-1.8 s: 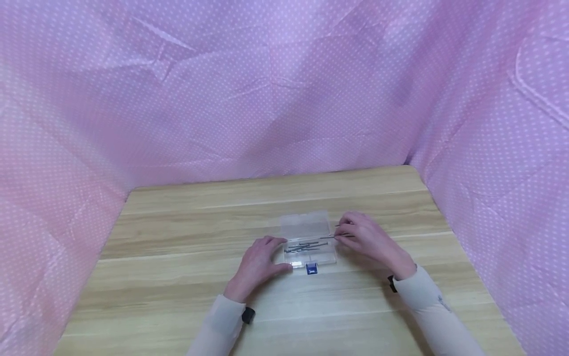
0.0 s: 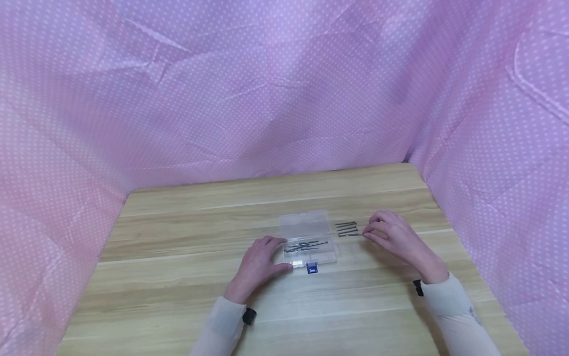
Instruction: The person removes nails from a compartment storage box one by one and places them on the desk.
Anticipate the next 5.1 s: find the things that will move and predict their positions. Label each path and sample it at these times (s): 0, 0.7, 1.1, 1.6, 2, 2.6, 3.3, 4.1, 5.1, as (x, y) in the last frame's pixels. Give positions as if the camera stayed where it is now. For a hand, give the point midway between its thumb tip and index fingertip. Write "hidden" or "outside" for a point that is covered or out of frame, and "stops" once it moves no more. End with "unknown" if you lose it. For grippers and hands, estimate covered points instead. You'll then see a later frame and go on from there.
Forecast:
right hand: (366, 238) (363, 237) (358, 238) (356, 239) (356, 239) (358, 237) (344, 236) (309, 245) (294, 251)

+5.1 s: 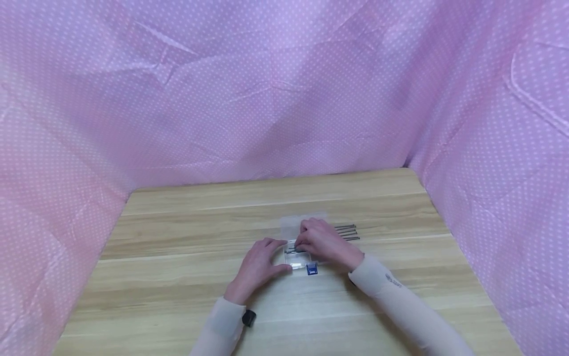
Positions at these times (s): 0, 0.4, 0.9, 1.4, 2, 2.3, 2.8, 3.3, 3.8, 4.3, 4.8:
dark metal nail: hidden hidden hidden (296, 250) (295, 248) (296, 246) (297, 244) (301, 241) (310, 237) (322, 236) (334, 234)
right hand: (294, 251) (292, 254) (293, 255) (293, 254) (293, 252) (294, 249) (296, 248) (299, 246) (310, 242) (321, 239) (334, 237)

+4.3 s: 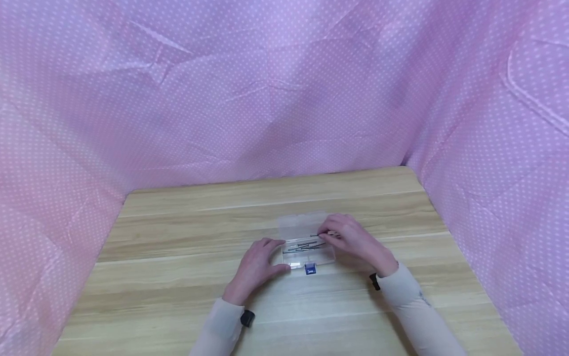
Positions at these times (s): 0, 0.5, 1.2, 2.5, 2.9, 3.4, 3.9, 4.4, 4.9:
dark metal nail: (319, 235) (332, 234) (346, 236) (345, 241) (345, 243) (346, 243) (347, 245) hidden hidden
right hand: (318, 239) (332, 236) (348, 239) (347, 242) (346, 243) (347, 244) (345, 240) (328, 241) (312, 245)

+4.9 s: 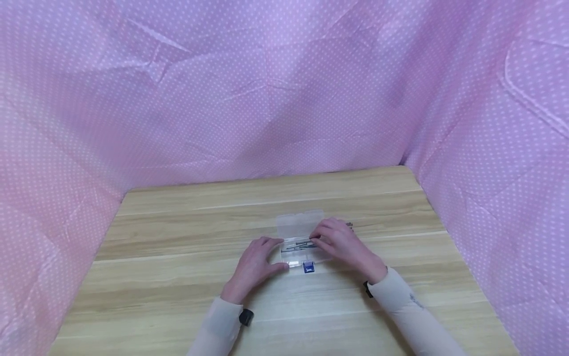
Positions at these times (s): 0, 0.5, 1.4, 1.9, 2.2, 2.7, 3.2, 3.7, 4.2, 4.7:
dark metal nail: hidden hidden hidden (302, 246) (304, 245) (303, 243) (304, 240) (312, 237) (319, 235) (330, 232)
right hand: (310, 243) (304, 247) (301, 250) (302, 251) (302, 250) (301, 248) (302, 244) (307, 242) (315, 239) (326, 235)

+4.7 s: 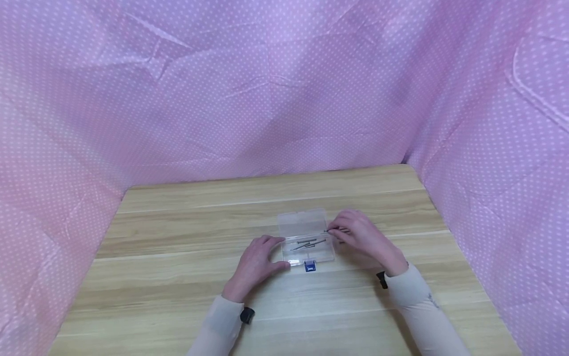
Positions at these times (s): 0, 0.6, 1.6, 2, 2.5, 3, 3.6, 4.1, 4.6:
dark metal nail: (333, 231) (345, 232) (351, 237) (350, 242) (348, 245) (347, 247) hidden hidden hidden
right hand: (328, 234) (340, 234) (349, 241) (347, 244) (345, 246) (344, 248) (340, 243) (328, 241) (315, 242)

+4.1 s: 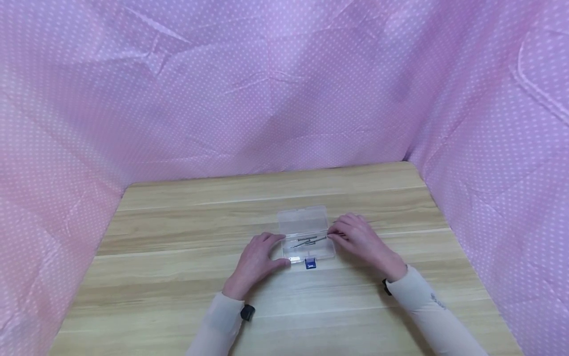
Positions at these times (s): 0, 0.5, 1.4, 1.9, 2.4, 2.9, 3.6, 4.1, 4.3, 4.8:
right hand: (328, 238) (314, 240) (300, 243) (301, 246) (301, 246) (302, 246) (302, 243) (305, 241) (307, 240) (312, 237)

